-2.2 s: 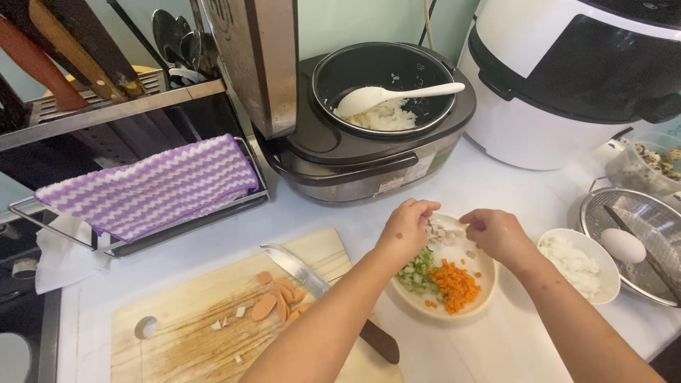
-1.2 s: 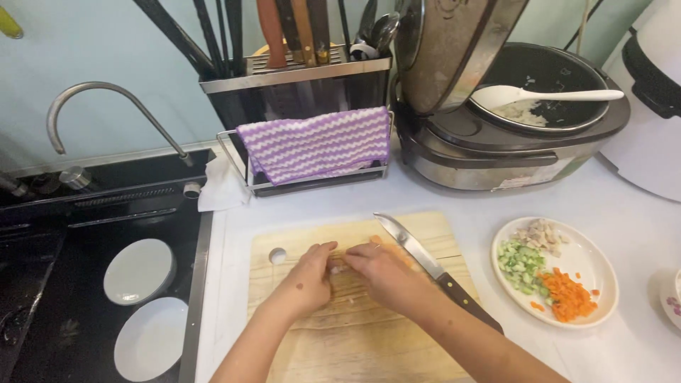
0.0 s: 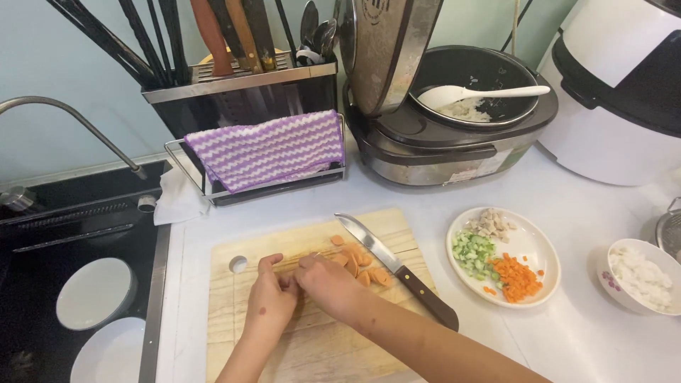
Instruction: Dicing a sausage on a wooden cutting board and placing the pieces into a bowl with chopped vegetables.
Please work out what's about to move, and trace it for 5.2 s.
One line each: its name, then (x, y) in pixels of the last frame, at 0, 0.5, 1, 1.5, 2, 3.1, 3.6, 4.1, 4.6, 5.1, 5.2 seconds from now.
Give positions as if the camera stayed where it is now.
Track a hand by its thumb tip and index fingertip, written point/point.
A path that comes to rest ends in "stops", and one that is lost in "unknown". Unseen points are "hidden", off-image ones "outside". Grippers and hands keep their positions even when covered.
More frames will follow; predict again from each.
kitchen knife with brown wooden handle: (395, 265) (395, 265) (395, 265) (396, 268) (381, 265) (345, 301) (340, 302) (347, 304) (335, 303) (336, 307) (335, 309)
bunch of small pale chopped food bits: hidden (396, 227) (505, 222) hidden hidden hidden hidden hidden hidden hidden hidden
oval sausage slice: (338, 260) (338, 260) (338, 260) (336, 266) (318, 271) (297, 279) (288, 280) (288, 277) (284, 280) (280, 283) (279, 284)
left hand: (293, 282)/(277, 259) (399, 232)/(393, 211) (500, 220)/(500, 203) (328, 253)/(327, 242) (301, 284)/(295, 280) (295, 281)/(288, 274) (284, 282)/(282, 278) (285, 279)/(276, 278) (283, 284)/(277, 283) stops
right hand: (312, 285)/(308, 284) (408, 234)/(404, 223) (520, 216)/(512, 212) (410, 294)/(408, 263) (393, 295)/(401, 294) (358, 329)/(373, 325) (351, 331)/(364, 323) (362, 333)/(371, 323) (345, 333)/(357, 324) (349, 334)/(364, 332) (345, 337)/(358, 330)

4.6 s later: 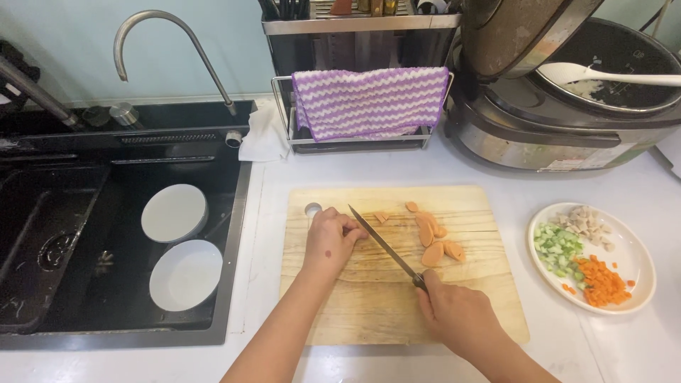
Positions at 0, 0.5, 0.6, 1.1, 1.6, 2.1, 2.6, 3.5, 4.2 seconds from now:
kitchen knife with brown wooden handle: (404, 265) (406, 268) (404, 270) (416, 266) (441, 244) (438, 245) stops
oval sausage slice: (363, 232) (358, 234) (357, 235) (368, 231) (380, 230) (380, 231) (377, 233) (382, 233) (384, 224)
left hand: (363, 235)/(357, 233) (358, 234)/(353, 233) (359, 233)/(352, 233) (359, 232)/(357, 231) (380, 217)/(381, 213) (375, 219)/(374, 215) (369, 219)/(362, 221) (370, 236)/(387, 227) (373, 215)/(380, 209)
right hand: (420, 293)/(430, 288) (424, 295)/(439, 296) (420, 296)/(432, 293) (438, 296)/(447, 290) (459, 275)/(470, 271) (455, 273)/(466, 275) (452, 276)/(462, 273) (453, 276)/(464, 278) (454, 279)/(465, 280)

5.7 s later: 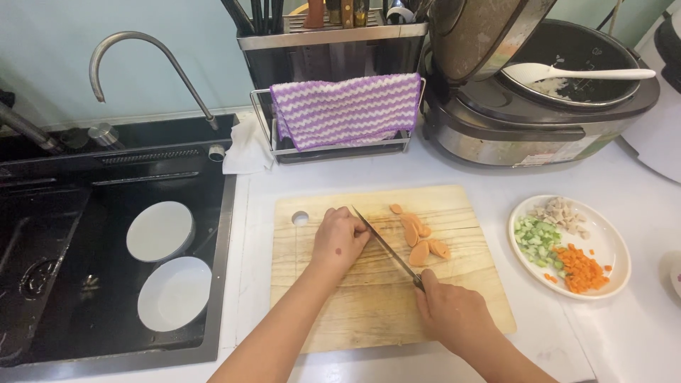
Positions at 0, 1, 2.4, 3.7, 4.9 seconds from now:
kitchen knife with brown wooden handle: (402, 264) (418, 254) (405, 258) (406, 261) (420, 262)
oval sausage slice: (369, 233) (380, 228) (380, 223) (380, 223) hidden
small sausage end slice: (396, 209) (396, 209) (348, 239) (357, 229) (371, 226)
left hand: (366, 235)/(364, 233) (372, 235)/(365, 230) (349, 240)/(345, 237) (356, 232)/(350, 228) (366, 233)/(362, 231)
right hand: (419, 293)/(433, 292) (432, 280)/(445, 283) (422, 283)/(435, 284) (423, 286)/(436, 284) (437, 290)/(451, 289)

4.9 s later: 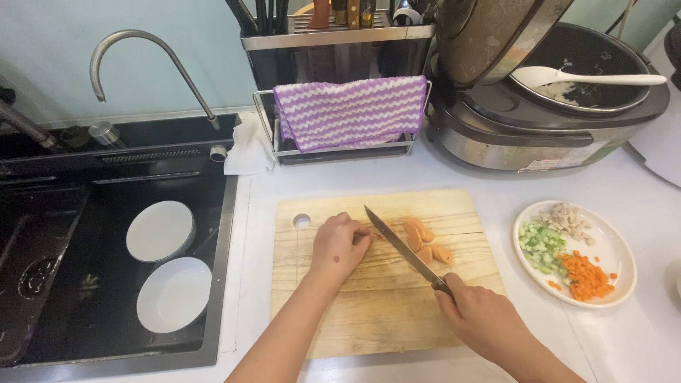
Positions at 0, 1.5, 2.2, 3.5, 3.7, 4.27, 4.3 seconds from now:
kitchen knife with brown wooden handle: (422, 268) (399, 271) (396, 271) (399, 271) (389, 273) (411, 268) (414, 268)
oval sausage slice: (413, 237) (357, 237) (348, 237) (343, 235) (341, 240) (354, 239) (359, 238)
left hand: (368, 237)/(364, 235) (359, 236)/(350, 236) (343, 235)/(332, 214) (339, 237)/(333, 238) (340, 240)/(331, 241) (357, 240)/(348, 240) (361, 240)/(352, 240)
right hand: (439, 296)/(453, 296) (416, 296)/(429, 293) (413, 296)/(426, 293) (416, 296)/(430, 294) (407, 294)/(419, 291) (429, 293)/(443, 293) (432, 294)/(446, 294)

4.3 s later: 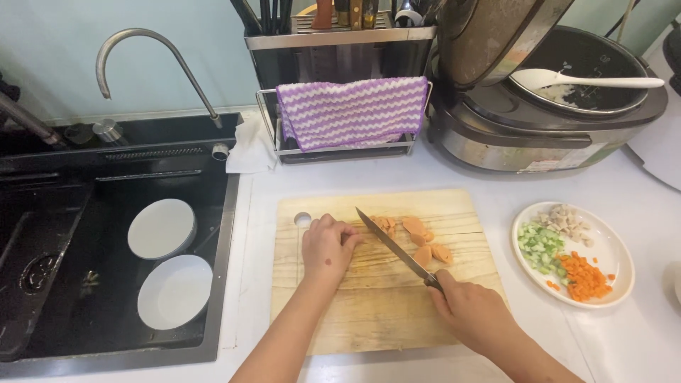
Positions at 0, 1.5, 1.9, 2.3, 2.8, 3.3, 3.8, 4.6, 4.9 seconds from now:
kitchen knife with brown wooden handle: (414, 266) (395, 272) (404, 276) (391, 277) (411, 273) (390, 272) (399, 270) (404, 279) (401, 272)
oval sausage slice: (414, 226) (350, 239) (346, 240) (346, 244) (345, 242) (344, 240) (355, 241) stops
left hand: (361, 238)/(353, 237) (349, 237)/(342, 238) (342, 238)/(338, 236) (343, 238)/(334, 243) (338, 243)/(337, 240) (342, 239)/(337, 239) (353, 244)/(344, 253) (351, 241)/(343, 243) (350, 240)/(345, 241)
right hand: (431, 291)/(445, 292) (412, 299)/(423, 297) (421, 301)/(435, 300) (408, 303)/(421, 304) (426, 299)/(439, 298) (405, 295)/(420, 294) (416, 297)/(431, 301) (420, 305)/(434, 306) (421, 298)/(434, 298)

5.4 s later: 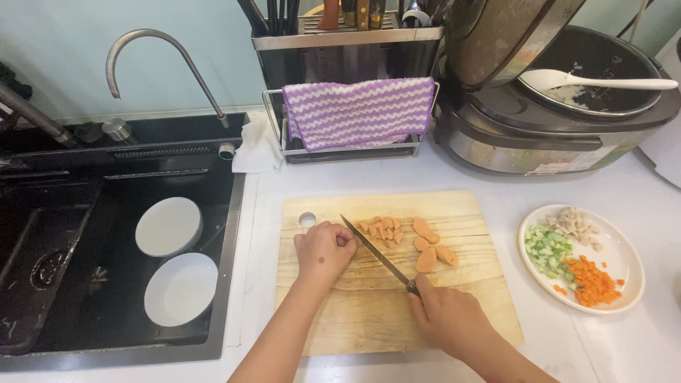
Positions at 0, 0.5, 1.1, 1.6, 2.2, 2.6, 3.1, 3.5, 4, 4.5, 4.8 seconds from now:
kitchen knife with brown wooden handle: (397, 272) (418, 274) (419, 273) (399, 274) (398, 274) (391, 278) (407, 276) (394, 277) (398, 276) (402, 283) (400, 274)
oval sausage slice: (424, 228) (424, 228) (404, 201) (351, 238) (347, 240) (349, 247) (352, 244) (353, 245) stops
left hand: (354, 241)/(351, 244) (383, 211)/(381, 208) (402, 204)/(400, 198) (354, 242)/(345, 242) (345, 241)/(336, 240) (342, 243)/(335, 255) (342, 245)/(343, 243) (356, 246)/(344, 250) (349, 246)/(342, 255) (349, 245)/(343, 253) (348, 247)/(341, 249)
right hand: (414, 297)/(427, 295) (436, 298)/(449, 299) (436, 301)/(447, 300) (415, 299)/(429, 300) (416, 302)/(431, 303) (407, 305)/(421, 307) (423, 302)/(437, 301) (408, 302)/(422, 302) (417, 304)/(432, 305) (419, 308)/(430, 304) (422, 301)/(435, 298)

